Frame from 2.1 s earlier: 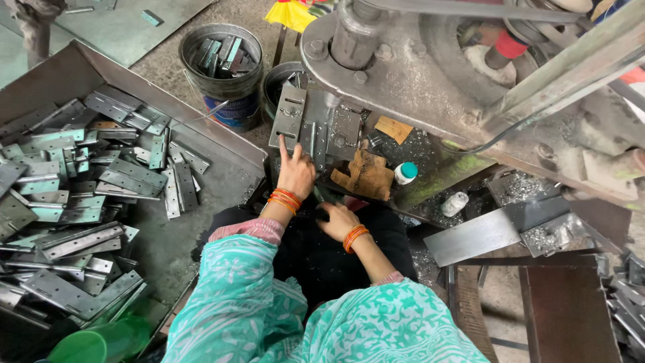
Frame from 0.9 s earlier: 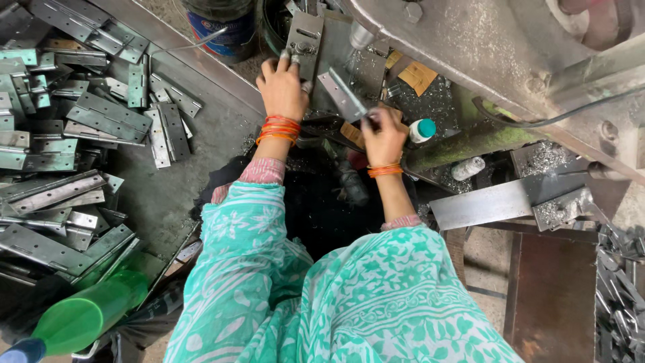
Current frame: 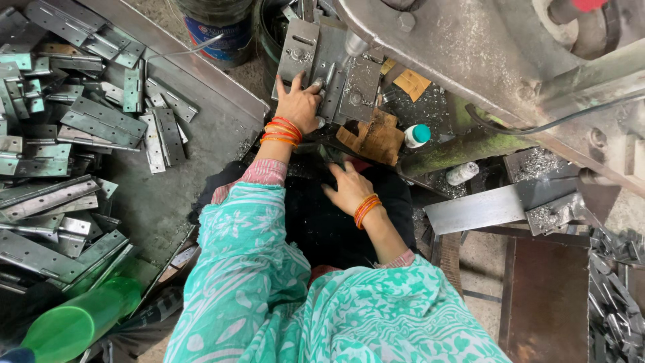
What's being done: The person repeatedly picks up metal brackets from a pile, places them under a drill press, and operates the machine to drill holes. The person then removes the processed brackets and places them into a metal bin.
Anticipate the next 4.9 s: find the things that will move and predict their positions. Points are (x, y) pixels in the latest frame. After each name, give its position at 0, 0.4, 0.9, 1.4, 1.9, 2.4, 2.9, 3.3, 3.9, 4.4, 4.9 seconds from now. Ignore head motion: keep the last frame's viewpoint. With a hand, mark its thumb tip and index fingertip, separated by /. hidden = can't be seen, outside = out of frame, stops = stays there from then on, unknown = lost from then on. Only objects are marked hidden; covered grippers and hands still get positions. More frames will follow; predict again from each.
steel hinge: (329, 86) (334, 74) (324, 64) (324, 63) (324, 64) (326, 64) (328, 57) (328, 49) (323, 41) hidden hidden
steel hinge: (163, 139) (163, 139) (163, 139) (163, 139) (163, 139) (163, 139) (163, 139) (163, 139) (163, 139) (163, 139) (171, 121)
drill press lever with black handle: (334, 167) (328, 184) (323, 186) (327, 171) (324, 184) (324, 194) (325, 177) (321, 190) (315, 196) (324, 178) (338, 159)
left hand: (314, 120)/(318, 100) (317, 107)/(318, 98) (317, 94)/(314, 91) (319, 95)/(314, 94) (318, 100)/(314, 98) (318, 98)/(314, 96) (321, 92)/(319, 89) (323, 91)/(319, 89) (319, 81)/(310, 78) (236, 95)/(224, 78) (190, 140)/(166, 126)
right hand: (326, 190)/(330, 166) (322, 204)/(324, 187) (319, 199)/(323, 181) (322, 186)/(326, 166) (320, 197)/(320, 179) (316, 205)/(318, 188) (323, 190)/(328, 169) (315, 204)/(316, 188) (310, 204)/(311, 189) (319, 196)/(322, 180) (330, 180)/(332, 163)

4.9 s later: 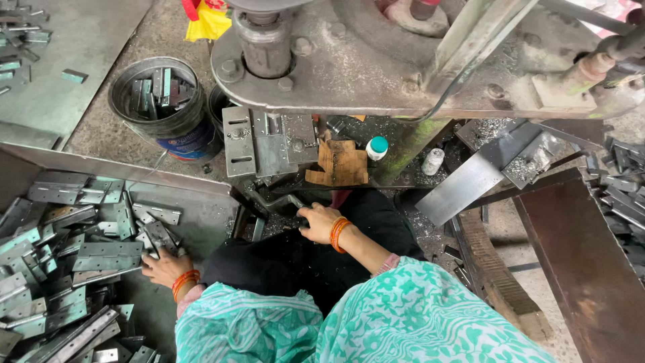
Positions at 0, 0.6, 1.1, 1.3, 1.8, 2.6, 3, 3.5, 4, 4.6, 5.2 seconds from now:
steel hinge: hidden hidden hidden hidden hidden (266, 163) (272, 147) (272, 143) (262, 140) (256, 149) (267, 139)
steel hinge: (159, 240) (178, 286) (189, 287) (191, 289) (180, 291) stops
drill press lever with black handle: (302, 210) (301, 213) (299, 210) (298, 208) (303, 209) (298, 218) (297, 215) (312, 232) (302, 232) (295, 222) (302, 225)
left hand: (184, 247)/(160, 245) (198, 297)/(182, 286) (199, 299)/(168, 305) (198, 294)/(170, 306) (181, 312)/(155, 312) (251, 169)/(245, 157) (275, 187)/(268, 169) (266, 176)/(266, 167) (260, 165)/(258, 160) (261, 170)/(253, 169) (264, 165)/(266, 156)
right hand: (301, 231)/(301, 215) (299, 237)/(299, 220) (300, 230)/(300, 218) (301, 228)/(300, 217) (305, 232)/(303, 216) (299, 237)/(297, 219) (297, 234)/(297, 216) (312, 253)/(306, 237) (304, 250)/(300, 230) (297, 249)/(295, 230) (305, 249)/(304, 229)

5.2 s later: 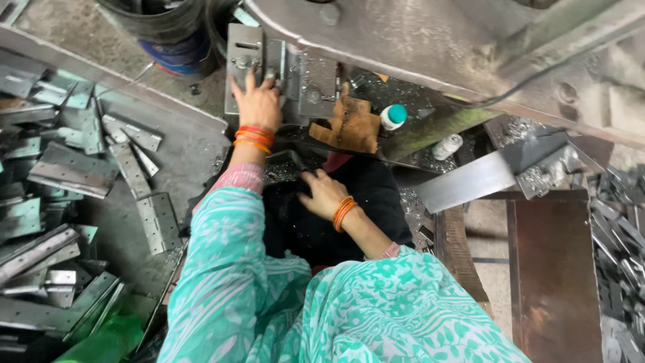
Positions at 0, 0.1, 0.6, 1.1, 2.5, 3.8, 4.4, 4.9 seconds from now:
steel hinge: (282, 69) (285, 66) (280, 59) (266, 69) (282, 56) (268, 101) (283, 111) (287, 111)
drill press lever with black handle: (304, 175) (303, 179) (306, 181) (304, 182) (303, 174) (300, 167) (318, 181) (318, 181)
left hand: (273, 99)/(277, 89) (276, 96)/(279, 90) (274, 93)/(274, 80) (267, 83)/(259, 75) (280, 79)/(274, 80) (264, 130)/(258, 123) (261, 105)/(254, 104) (256, 97)/(243, 77)
right hand: (303, 202)/(305, 180) (304, 199)/(305, 180) (300, 199)/(299, 178) (296, 207)/(295, 189) (303, 197)/(302, 178) (289, 192)/(291, 171) (303, 134)/(313, 115) (316, 130)/(320, 121)

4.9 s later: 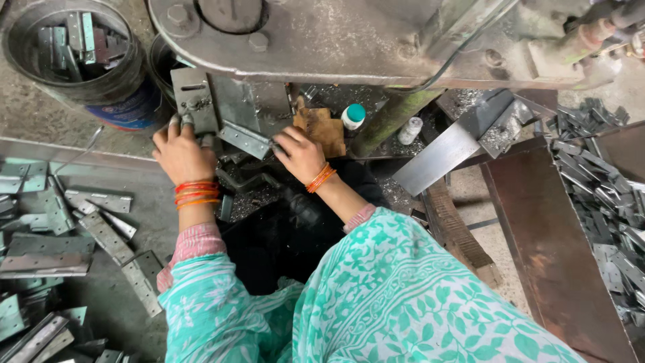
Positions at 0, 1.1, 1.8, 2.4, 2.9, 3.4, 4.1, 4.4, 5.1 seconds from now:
steel hinge: (245, 140) (243, 113) (234, 114) (234, 94) (237, 89) (233, 89) (229, 80) hidden hidden
drill press lever with black handle: (292, 199) (289, 205) (290, 210) (279, 200) (278, 195) (285, 207) (285, 207) (274, 197) (272, 191)
left hand: (213, 134)/(195, 119) (245, 158)/(248, 131) (239, 139)/(233, 134) (238, 125)/(236, 123) (239, 121)/(239, 115) (245, 126)/(238, 123) (236, 116)/(231, 113) (150, 165)/(133, 148) (149, 278)/(115, 282)
right hand: (278, 151)/(279, 141) (297, 231)/(290, 208) (292, 233)/(285, 210) (286, 221)/(283, 199) (286, 214)/(283, 193) (289, 224)/(282, 206) (290, 229)/(283, 212) (276, 222)/(272, 202) (269, 215)/(266, 194)

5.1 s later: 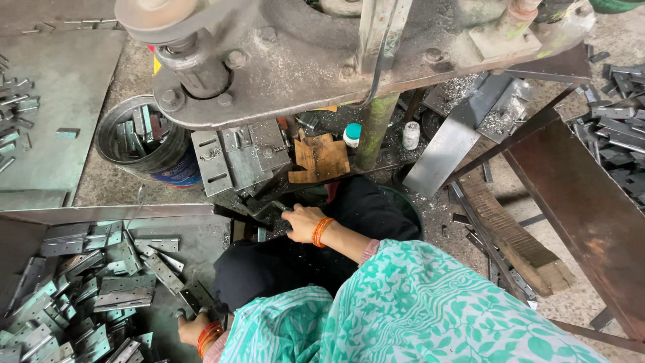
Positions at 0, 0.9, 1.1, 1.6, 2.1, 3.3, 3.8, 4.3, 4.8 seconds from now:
steel hinge: (197, 300) (244, 161) (245, 160) (246, 158) (246, 150) (245, 155) (251, 152) (248, 151) (244, 148)
drill press lever with black handle: (286, 213) (289, 216) (292, 218) (292, 213) (308, 224) (298, 217) (304, 214) (299, 211) (313, 217)
left hand: (203, 304)/(178, 310) (264, 206)/(262, 188) (262, 203)/(269, 189) (264, 198)/(268, 178) (255, 187)/(260, 173) (262, 191)/(268, 177) (267, 189)/(272, 175) (263, 190)/(268, 176) (266, 186)/(269, 167)
right hand: (290, 235)/(286, 218) (294, 239)/(289, 221) (296, 241)/(295, 225) (296, 237)/(294, 218) (312, 242)/(304, 226) (304, 235)/(299, 217) (313, 237)/(307, 218) (307, 232)/(301, 214) (316, 235)/(309, 219)

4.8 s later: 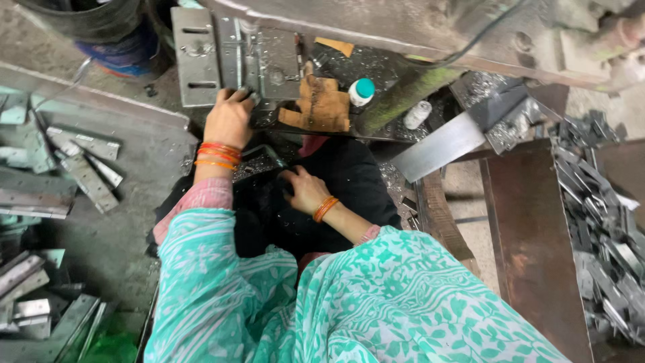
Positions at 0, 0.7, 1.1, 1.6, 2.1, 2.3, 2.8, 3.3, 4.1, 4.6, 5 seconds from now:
steel hinge: (240, 67) (241, 61) (240, 58) (235, 52) (238, 48) (240, 46) (238, 39) (234, 39) (227, 30) (238, 85) (247, 103)
drill press lever with black handle: (285, 175) (284, 179) (284, 176) (284, 182) (286, 178) (289, 181) (286, 186) (282, 178) (281, 185) (282, 171) (281, 154)
left hand: (243, 123)/(254, 101) (248, 110)/(241, 99) (243, 101)/(241, 97) (241, 90)/(238, 88) (241, 87)/(240, 84) (242, 87)/(241, 80) (243, 74)/(242, 72) (243, 81)/(238, 82) (235, 72)/(232, 65) (249, 125)/(241, 118) (237, 114)/(233, 99)
right hand: (284, 197)/(281, 176) (284, 198)/(280, 180) (285, 190)/(281, 169) (283, 196)/(280, 178) (285, 194)/(281, 174) (286, 202)/(283, 185) (286, 201)/(279, 180) (284, 191)/(279, 172) (281, 198)/(275, 178) (282, 185)/(281, 165) (281, 165)/(281, 141)

